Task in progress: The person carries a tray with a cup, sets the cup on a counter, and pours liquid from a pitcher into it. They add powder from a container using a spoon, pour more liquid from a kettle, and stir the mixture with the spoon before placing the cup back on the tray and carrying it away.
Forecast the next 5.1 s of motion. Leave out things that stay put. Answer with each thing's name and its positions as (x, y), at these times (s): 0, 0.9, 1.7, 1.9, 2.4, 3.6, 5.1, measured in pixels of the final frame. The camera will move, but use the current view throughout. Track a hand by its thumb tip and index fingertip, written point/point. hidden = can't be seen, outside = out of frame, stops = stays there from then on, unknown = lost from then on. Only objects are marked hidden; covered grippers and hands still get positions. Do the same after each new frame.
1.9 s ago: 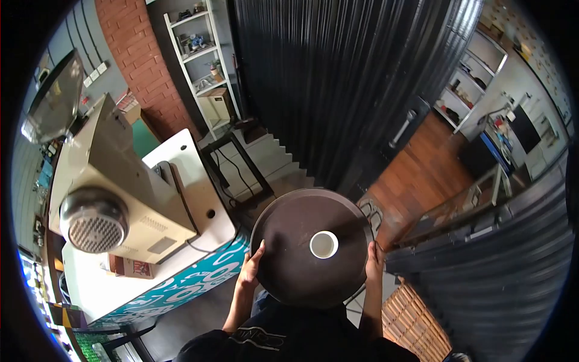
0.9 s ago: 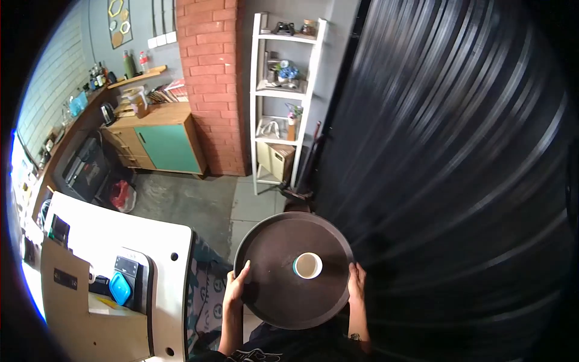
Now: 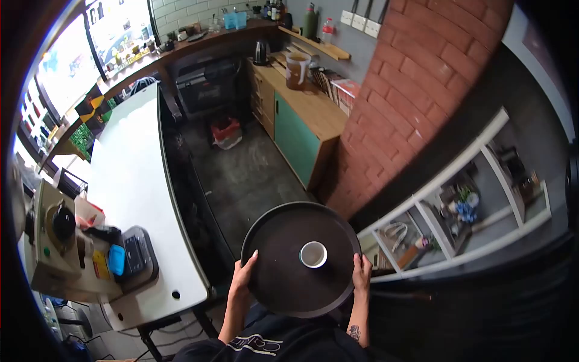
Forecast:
round brown tray: (301, 259) (289, 113) (302, 101) (304, 100) (307, 91) (284, 74) hidden
teal cup with white inside: (313, 254) (300, 126) (313, 113) (316, 110) (318, 108) (231, 86) (183, 31)
left hand: (256, 250)/(262, 254) (261, 120)/(264, 124) (280, 106)/(280, 112) (284, 106)/(276, 117) (296, 106)/(281, 112) (233, 89)/(227, 81) (187, 32)/(182, 26)
right hand: (355, 251)/(354, 253) (329, 131)/(327, 135) (328, 117)/(334, 111) (316, 113)/(319, 101) (311, 109)/(316, 104) (225, 87)/(229, 83) (225, 44)/(224, 46)

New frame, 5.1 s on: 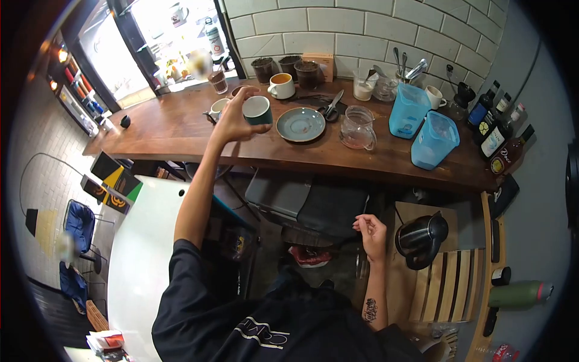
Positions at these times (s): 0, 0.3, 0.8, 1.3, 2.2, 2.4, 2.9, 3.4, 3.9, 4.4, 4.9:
teal cup with white inside: (258, 112) (261, 100) stops
cream teacup with handle: (220, 109) (220, 109) (220, 109) (220, 109) (221, 109) (220, 109) (200, 110) (177, 113) (297, 178) (334, 184) (327, 176)
clear glass pitcher: (357, 129) (357, 129) (357, 129) (357, 129) (353, 127) (356, 127) (357, 131) (341, 158) (355, 169) (343, 152) (328, 139)
left hand: (268, 123)/(259, 91) (259, 112)/(264, 82) (257, 112)/(265, 84) (237, 88)/(238, 70) (210, 115)/(211, 116) (209, 112)/(212, 113) (190, 113)/(193, 116) (162, 120)/(169, 121) (278, 175)/(281, 178) (315, 178)/(315, 187) (308, 171)/(311, 179)
right hand: (361, 217)/(357, 216) (366, 188)/(362, 188) (372, 140)/(380, 133) (369, 118)/(373, 128) (372, 115)/(370, 134) (375, 118)/(371, 134) (377, 125)/(377, 141) (360, 147)/(372, 156) (369, 164)/(383, 165) (350, 159)/(361, 145) (334, 161)/(335, 149)

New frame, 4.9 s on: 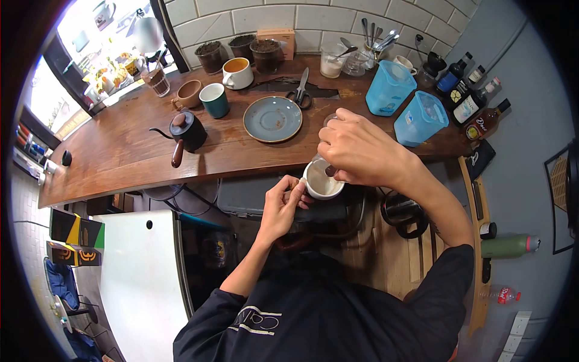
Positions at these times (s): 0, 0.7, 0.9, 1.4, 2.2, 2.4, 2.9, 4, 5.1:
cream teacup with handle: (323, 180) (313, 176) (311, 175) (305, 167) (306, 164) (303, 165) (299, 167) (272, 178) (301, 158)
clear glass pitcher: (330, 145) (321, 128) (317, 130) (318, 137) (325, 129) (330, 135) (356, 122) (348, 116) (350, 117)
right hand: (339, 168)/(341, 156) (324, 162)/(331, 161) (326, 165)/(333, 163) (331, 174)/(331, 168) (338, 158)/(344, 154) (343, 142)/(357, 138) (370, 104)/(382, 118) (364, 104)/(374, 110) (347, 52)/(354, 48)

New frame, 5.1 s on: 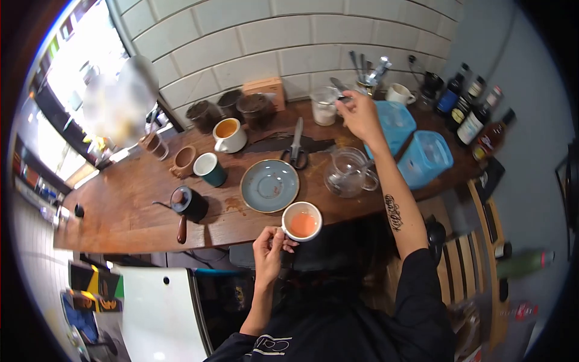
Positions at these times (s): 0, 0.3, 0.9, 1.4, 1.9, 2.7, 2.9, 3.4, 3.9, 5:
cream teacup with handle: (302, 222) (304, 220) (300, 224) (295, 224) (295, 224) (293, 224) (293, 224) (292, 223) (273, 226) (270, 237)
long metal spoon: (337, 101) (327, 101) (331, 102) (337, 98) (335, 99) (337, 100) (338, 99) (347, 92) (308, 153) (279, 238)
right hand: (336, 101)/(343, 93) (334, 95)/(335, 95) (341, 86)/(343, 90) (349, 84)/(350, 87) (345, 85)/(346, 87) (350, 84)/(348, 88) (352, 84)/(350, 87) (374, 83)/(370, 84) (378, 121)/(368, 122) (354, 212)/(347, 211)

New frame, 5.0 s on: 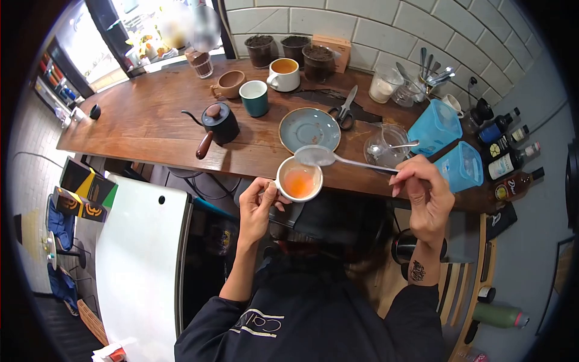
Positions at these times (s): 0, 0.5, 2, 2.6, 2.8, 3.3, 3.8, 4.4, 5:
cream teacup with handle: (299, 179) (334, 186) (396, 199) (398, 198) (398, 198) (399, 198) (401, 199) stops
long metal spoon: (346, 162) (477, 160) (476, 170) (475, 170) (476, 171) (475, 172) (482, 175) stops
left hand: (273, 182)/(280, 186) (309, 184)/(314, 187) (382, 193)/(379, 199) stops
right hand: (409, 173)/(402, 171) (515, 203)/(510, 193) (488, 163)/(484, 164) (491, 163)/(487, 164) (492, 163)/(488, 164) (490, 165)/(485, 165) (502, 173)/(497, 172) (509, 180)/(503, 176) (511, 183)/(506, 179)

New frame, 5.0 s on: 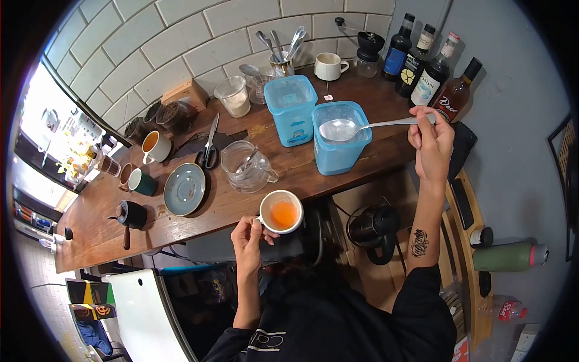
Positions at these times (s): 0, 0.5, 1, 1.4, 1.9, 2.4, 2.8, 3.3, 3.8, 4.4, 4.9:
cream teacup with handle: (281, 212) (281, 212) (280, 212) (285, 207) (283, 209) (279, 211) (278, 212) (261, 223) (191, 250) (129, 272) (122, 260)
long metal spoon: (374, 125) (374, 126) (378, 125) (374, 139) (320, 182) (316, 188) (362, 135) (363, 130) hidden hidden hidden
left hand: (255, 218)/(263, 222) (255, 218)/(262, 223) (254, 217)/(262, 221) (258, 212)/(266, 219) (257, 214)/(265, 219) (254, 216)/(262, 220) (252, 221)/(260, 223) (237, 231)/(245, 232) (175, 259)/(182, 258) (123, 282)/(128, 281) (117, 270)/(122, 268)
right hand: (419, 109)/(411, 108) (423, 112)/(414, 110) (428, 113)/(419, 111) (436, 122)/(425, 119) (363, 160)/(355, 163) (356, 164)/(350, 165) (427, 126)/(416, 123) (381, 110)/(377, 109) (275, 165)/(276, 153) (119, 246)/(115, 210) (128, 219)/(114, 199)

